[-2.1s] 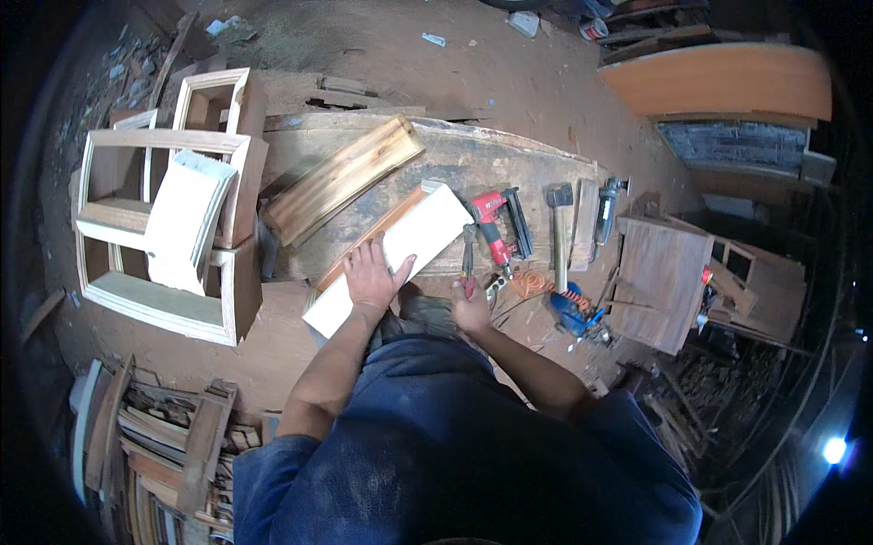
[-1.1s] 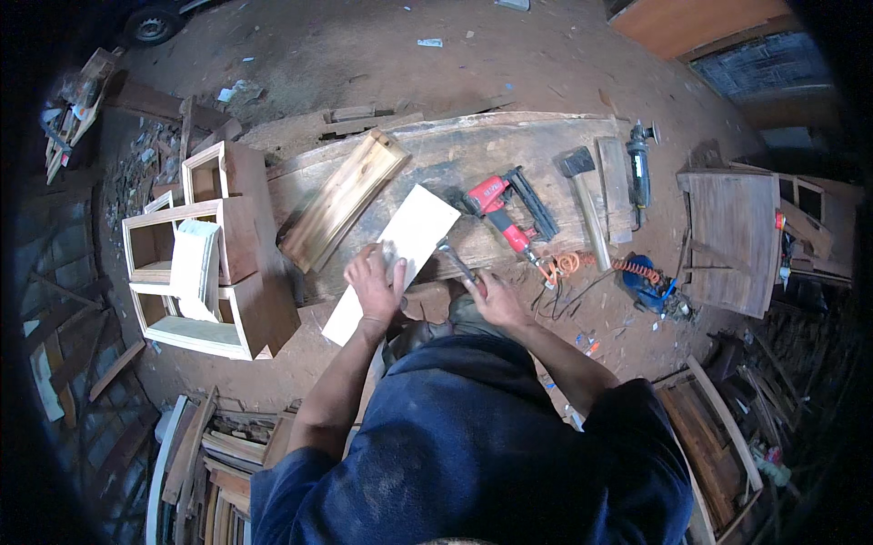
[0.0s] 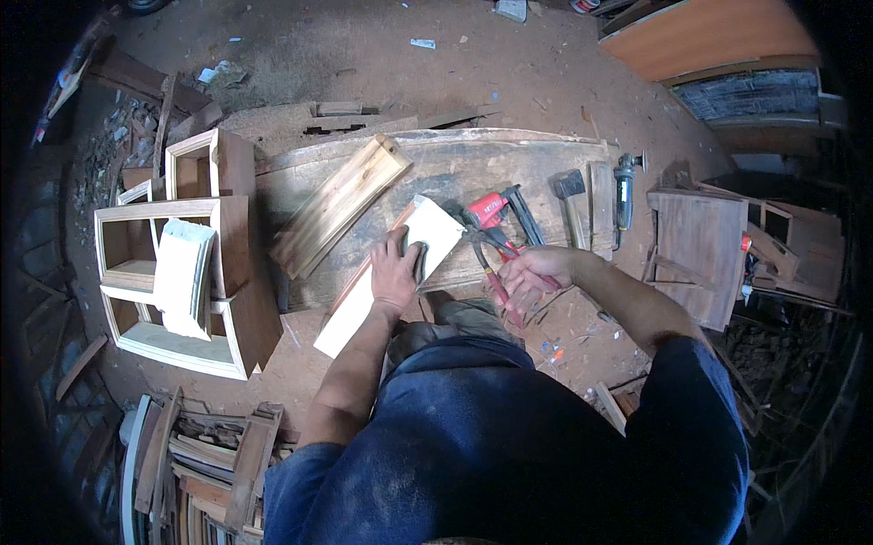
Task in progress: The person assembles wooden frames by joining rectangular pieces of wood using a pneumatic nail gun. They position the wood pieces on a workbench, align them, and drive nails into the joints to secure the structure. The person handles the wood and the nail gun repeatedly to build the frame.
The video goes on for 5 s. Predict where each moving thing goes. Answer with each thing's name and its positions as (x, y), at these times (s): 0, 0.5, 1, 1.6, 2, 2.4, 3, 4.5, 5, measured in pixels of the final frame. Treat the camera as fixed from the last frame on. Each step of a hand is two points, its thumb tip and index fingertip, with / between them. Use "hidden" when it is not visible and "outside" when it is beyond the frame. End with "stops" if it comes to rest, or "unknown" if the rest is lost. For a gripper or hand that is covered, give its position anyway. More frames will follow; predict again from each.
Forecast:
red-handled pincers: (499, 268) (493, 256) (473, 268) (466, 287) (466, 282) (498, 247) (471, 240) (473, 277) (483, 288)
left hand: (420, 256)/(419, 246) (424, 257)/(424, 248) (423, 252)/(421, 243) (440, 253)/(451, 255) (424, 235)/(434, 241) (429, 255)/(426, 251) (434, 249)/(431, 246) (418, 243)/(419, 241) (415, 226)/(436, 237)
right hand: (508, 276)/(501, 288) (505, 267)/(510, 279) (468, 295)/(468, 300) (474, 315)/(480, 300) (484, 309)/(489, 293) (520, 263)/(528, 240) (503, 244)/(515, 225) (479, 300)/(485, 294) (493, 299)/(493, 260)

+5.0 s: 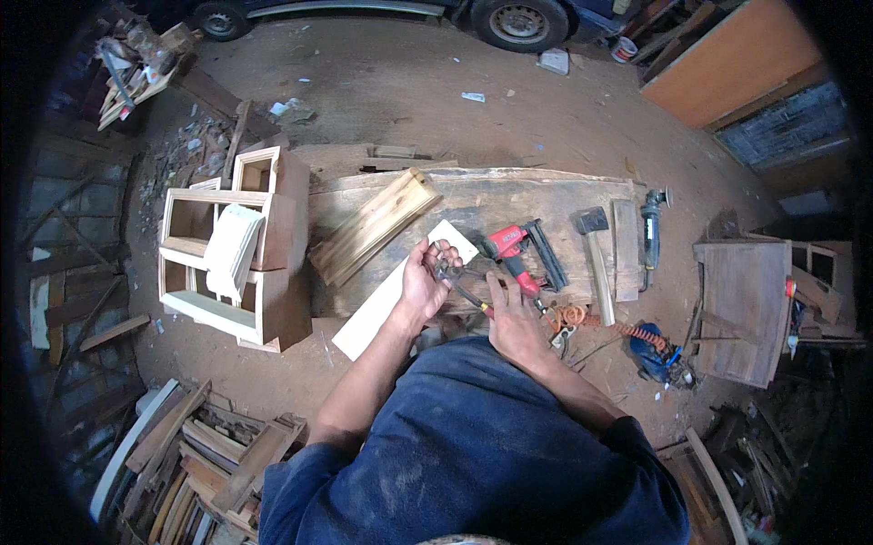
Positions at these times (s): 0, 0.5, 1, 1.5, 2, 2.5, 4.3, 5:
red-handled pincers: (471, 287) (499, 290) (545, 260) (562, 265) stops
hatchet with wooden handle: (593, 244) (593, 244) (593, 244) (594, 240) (504, 272) (486, 267) hidden (561, 244)
left hand: (427, 240)/(444, 249) (441, 253)/(454, 260) (412, 263)/(418, 289) (407, 271)/(402, 284) (407, 273)/(403, 284) (409, 276)/(405, 287) (311, 464)/(318, 456) (331, 408)/(333, 410)
right hand: (494, 313)/(495, 274) (524, 312)/(518, 274) (546, 280)/(557, 265) (588, 257)/(592, 254) (503, 291)/(517, 280) (497, 291)/(508, 280) (482, 315)/(483, 311) (519, 302)/(533, 288)

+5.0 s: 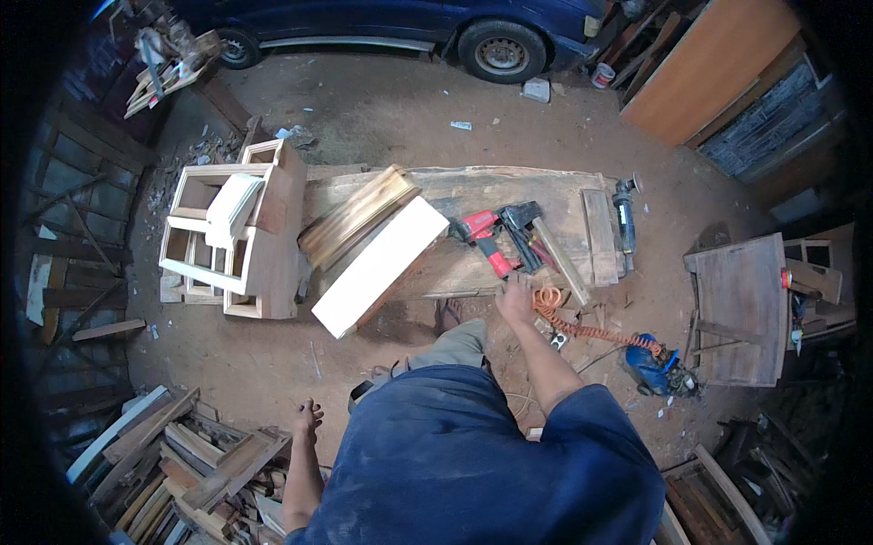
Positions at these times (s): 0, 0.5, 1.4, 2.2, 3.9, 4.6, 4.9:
pale wooden frame with one reddish side: (381, 266) (387, 259) (385, 267) (382, 268) (406, 235) (419, 233) (421, 232)
red pneumatic nail gun: (491, 237) (482, 224) (477, 225) (472, 218) (398, 248) (364, 263) (363, 265)
left hand: (310, 397)/(312, 400) (343, 348)/(329, 347) (349, 333)/(340, 333) (349, 334)/(344, 336) (376, 301)/(353, 291) (387, 301)/(359, 263) (386, 302)/(358, 263)
right hand: (498, 286)/(511, 273) (487, 255)/(497, 231) (482, 252)/(488, 258) (476, 244)/(482, 249) (414, 270)/(424, 269) (382, 281)/(390, 280) (378, 283)/(386, 279)

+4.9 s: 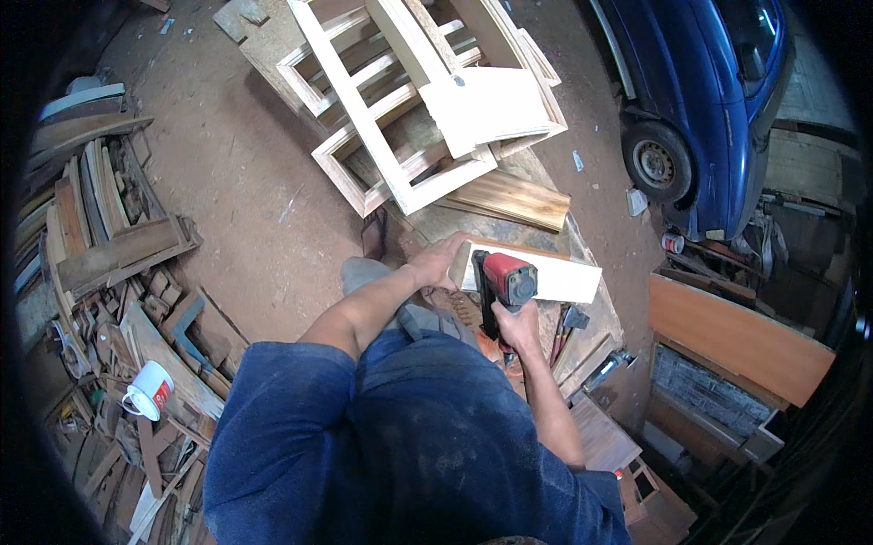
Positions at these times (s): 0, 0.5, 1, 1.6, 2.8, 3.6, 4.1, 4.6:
pale wooden frame with one reddish side: (535, 274) (527, 272) (529, 273) (529, 273) (571, 284) (585, 286) (591, 282) (600, 293)
red pneumatic nail gun: (505, 282) (502, 296) (500, 301) (497, 310) (578, 352) (641, 362) (643, 353) (591, 320)
left hand: (454, 286)/(467, 234) (453, 287)/(465, 235) (452, 286)/(464, 235) (454, 287)/(463, 234) (552, 313)/(578, 241) (549, 309)/(596, 251) (559, 306)/(602, 245) (571, 321)/(609, 256)
right hand: (496, 304)/(499, 301) (489, 317)/(494, 308) (485, 322)/(490, 316) (480, 330)/(487, 326) (543, 355)/(549, 349) (600, 354)/(597, 351) (602, 346)/(599, 349) (556, 316)/(559, 313)

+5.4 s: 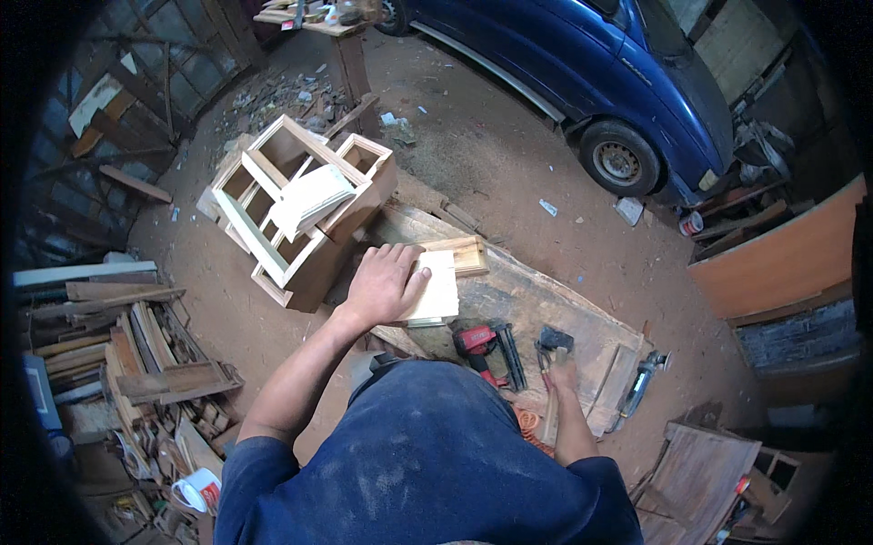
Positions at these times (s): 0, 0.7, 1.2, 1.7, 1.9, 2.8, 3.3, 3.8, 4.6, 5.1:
pale wooden frame with one reddish side: (424, 287) (425, 288) (429, 289) (426, 288) (430, 291) (423, 293) (392, 305) (340, 400) (247, 513) (231, 522)
hatchet with wooden handle: (555, 354) (491, 294) (483, 277) (482, 252) (470, 280) (479, 317) (542, 344) stops
left hand: (423, 275)/(415, 255) (429, 275)/(418, 259) (431, 276)/(421, 257) (429, 277)/(419, 256) (430, 276)/(422, 256) (435, 316)/(415, 253) (383, 340)/(340, 272) (261, 464)/(252, 412) outside/(235, 532) outside
right hand: (548, 361)/(557, 361) (492, 315)/(507, 310) (482, 301)/(497, 292) (474, 291)/(491, 276) (475, 296)/(487, 286) (478, 342)/(493, 336) (548, 357)/(559, 349) (447, 304)/(418, 315) (216, 408)/(225, 422) (179, 451)/(196, 458)

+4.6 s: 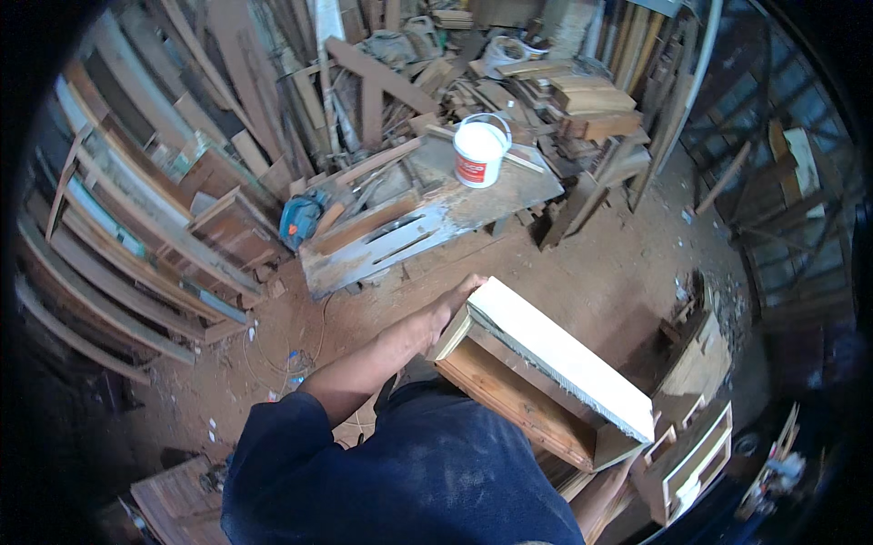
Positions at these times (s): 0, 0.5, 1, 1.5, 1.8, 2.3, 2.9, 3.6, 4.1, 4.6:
pale wooden frame with one reddish side: (542, 376) (530, 324) (559, 429) (609, 483) (647, 504) (721, 472) (722, 456) stops
stack of short pale wood pieces: (698, 477) (698, 477) (698, 477) (698, 477) (698, 477) (698, 477) (698, 477) (692, 490) (625, 509) (603, 520)
left hand: (485, 277)/(504, 303) (413, 250)/(435, 264) (535, 310)/(536, 337) (644, 385)/(625, 403) (680, 416)/(660, 430) (735, 401)/(726, 416) (707, 384)/(688, 389) (641, 429)/(629, 421) (631, 517)/(622, 510) (623, 533)/(616, 521)
right hand: (645, 413)/(625, 398) (639, 326)/(611, 323) (606, 492)/(588, 476) (599, 541)/(598, 523) outside/(629, 542) (720, 521)/(712, 509) (693, 494)/(703, 498) (673, 501)/(700, 498) (617, 526)/(621, 526) (514, 523)/(514, 533)

